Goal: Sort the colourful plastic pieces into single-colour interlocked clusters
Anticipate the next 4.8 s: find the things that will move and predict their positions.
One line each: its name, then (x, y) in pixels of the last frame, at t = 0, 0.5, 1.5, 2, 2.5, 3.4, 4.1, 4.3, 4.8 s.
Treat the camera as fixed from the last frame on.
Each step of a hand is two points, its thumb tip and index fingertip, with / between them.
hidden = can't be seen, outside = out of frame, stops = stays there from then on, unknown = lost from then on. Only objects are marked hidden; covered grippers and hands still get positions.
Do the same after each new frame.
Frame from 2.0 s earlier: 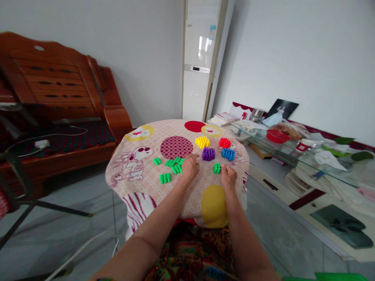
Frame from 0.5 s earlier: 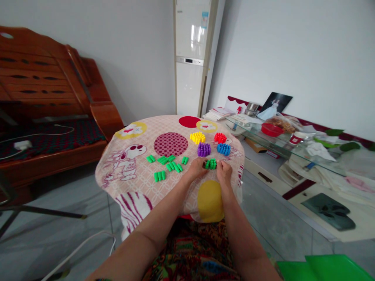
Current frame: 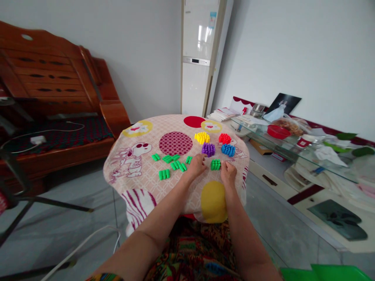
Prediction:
green plastic piece: (175, 165) (175, 163) (206, 160) (211, 165) (210, 165) (210, 165) hidden hidden hidden
green plastic piece: (176, 157) (176, 157) (176, 157) (176, 157) (176, 157) (166, 153) (208, 163) stops
left hand: (204, 166)/(207, 157) (173, 166)/(179, 161) (207, 163)/(205, 159) (211, 163)/(209, 161) (172, 159)/(170, 154) (172, 156)/(169, 150) (207, 170)/(209, 156) (191, 166)/(194, 157) (167, 173)/(171, 168)

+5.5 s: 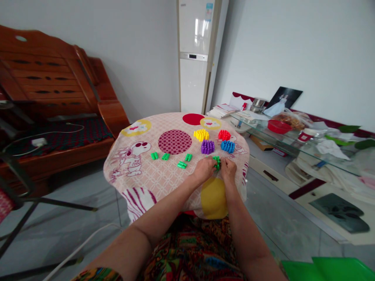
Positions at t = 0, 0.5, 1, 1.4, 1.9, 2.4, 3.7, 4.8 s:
green plastic piece: (182, 165) (182, 165) (183, 164) (191, 160) (213, 166) (215, 171) stops
green plastic piece: (189, 158) (189, 158) (189, 158) (189, 158) (189, 158) (189, 158) (189, 157) (209, 171)
left hand: (214, 168)/(215, 168) (207, 162)/(209, 159) (184, 166)/(184, 163) (191, 162)/(191, 163) (210, 170)/(213, 169) (212, 174)/(216, 170) (189, 159)/(190, 157) (209, 170)/(208, 170)

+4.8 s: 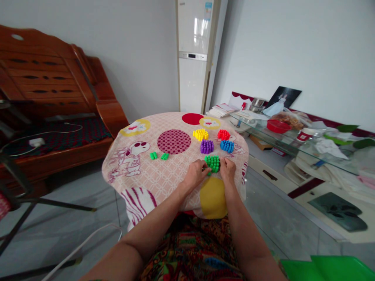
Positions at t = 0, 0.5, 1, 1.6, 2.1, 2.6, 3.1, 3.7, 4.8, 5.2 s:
green plastic piece: (165, 157) (165, 157) (165, 157) (164, 153) (207, 151) (212, 156) (212, 157) hidden hidden hidden
green plastic piece: (154, 155) (154, 155) (154, 155) (154, 155) (154, 155) (154, 155) (154, 155) (154, 154) (210, 155) (226, 160)
left hand: (208, 170)/(207, 169) (210, 171)/(210, 166) (192, 161)/(192, 155) (164, 157)/(165, 155) (205, 149)/(208, 148) (211, 151)/(215, 150) (206, 150)/(210, 150) (157, 156)/(156, 155) (212, 157)/(209, 154) (201, 159)/(203, 155)
right hand: (222, 158)/(222, 166) (222, 158)/(222, 166) (222, 158)/(222, 167) (222, 158)/(223, 166) (222, 158)/(222, 166) (222, 158)/(222, 166) (222, 158)/(222, 167) (222, 158)/(222, 166) (213, 159)/(210, 154) (229, 158)/(226, 158)

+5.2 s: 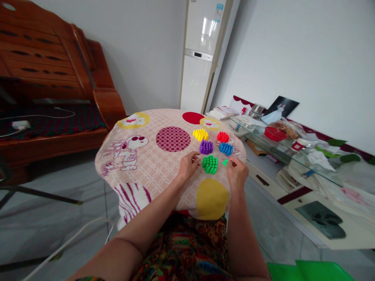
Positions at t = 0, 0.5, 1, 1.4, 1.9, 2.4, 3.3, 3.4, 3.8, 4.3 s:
green piece cluster: (210, 165) (210, 165) (213, 165) (205, 158) (178, 152) (170, 153) (169, 148) (169, 148) (168, 144) (163, 140)
purple piece cluster: (206, 148) (206, 148) (206, 148) (206, 148) (187, 143) (182, 140) (176, 140) (175, 140) (172, 142) (171, 140)
blue piece cluster: (226, 149) (226, 149) (226, 149) (226, 149) (195, 145) (182, 143) (182, 143) (182, 143) (182, 143) (192, 150)
yellow piece cluster: (200, 135) (200, 135) (200, 135) (200, 135) (200, 135) (200, 135) (183, 136) (182, 137) (184, 133) (186, 135)
red piece cluster: (223, 137) (223, 137) (223, 137) (223, 137) (223, 137) (221, 138) (192, 141) (191, 142) (190, 141) (196, 141)
left hand: (200, 160)/(202, 155) (197, 161)/(201, 158) (212, 168)/(216, 159) (217, 171)/(220, 167) (182, 139)/(182, 133) (174, 133)/(173, 129) unknown
right hand: (228, 161)/(225, 160) (224, 161)/(221, 168) (232, 156)/(228, 156) (233, 144)/(234, 144) (193, 137)/(193, 134) (222, 131)/(224, 130) (183, 131)/(181, 128) (181, 133)/(179, 129) (190, 141)/(187, 143) (171, 156)/(170, 158)

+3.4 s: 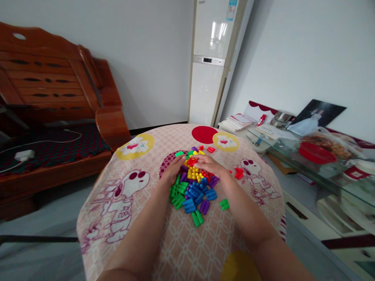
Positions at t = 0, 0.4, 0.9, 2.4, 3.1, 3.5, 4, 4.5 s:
green piece cluster: (177, 193) (175, 196) (169, 186) hidden hidden hidden hidden hidden
purple piece cluster: (185, 174) (181, 182) (180, 178) hidden hidden hidden hidden hidden
blue piece cluster: (196, 195) (196, 195) (209, 193) (214, 195) (214, 195) (217, 194) (202, 199) (202, 199)
yellow piece cluster: (195, 169) (198, 170) (200, 172) hidden (185, 174) hidden hidden hidden
red piece cluster: (206, 173) (205, 180) (214, 181) hidden hidden hidden hidden hidden
right hand: (193, 166)/(189, 159) (207, 190)/(202, 190) (180, 204)/(178, 204) unknown

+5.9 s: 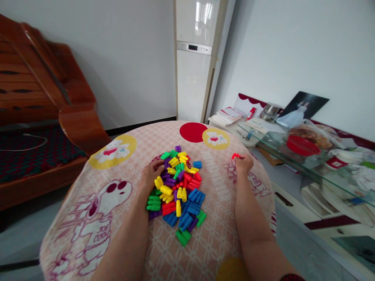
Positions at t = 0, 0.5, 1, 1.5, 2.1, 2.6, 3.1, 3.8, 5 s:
red plastic piece: (189, 164) (189, 164) (187, 162) (204, 161) (202, 163) (202, 159) (235, 160) stops
right hand: (236, 156)/(236, 156) (212, 155)/(209, 154) (186, 165)/(182, 159) (205, 158)/(203, 157) (206, 160)/(204, 163) (206, 159)/(204, 160) (238, 159)/(238, 160) (202, 175)/(204, 179) (181, 176)/(184, 177)

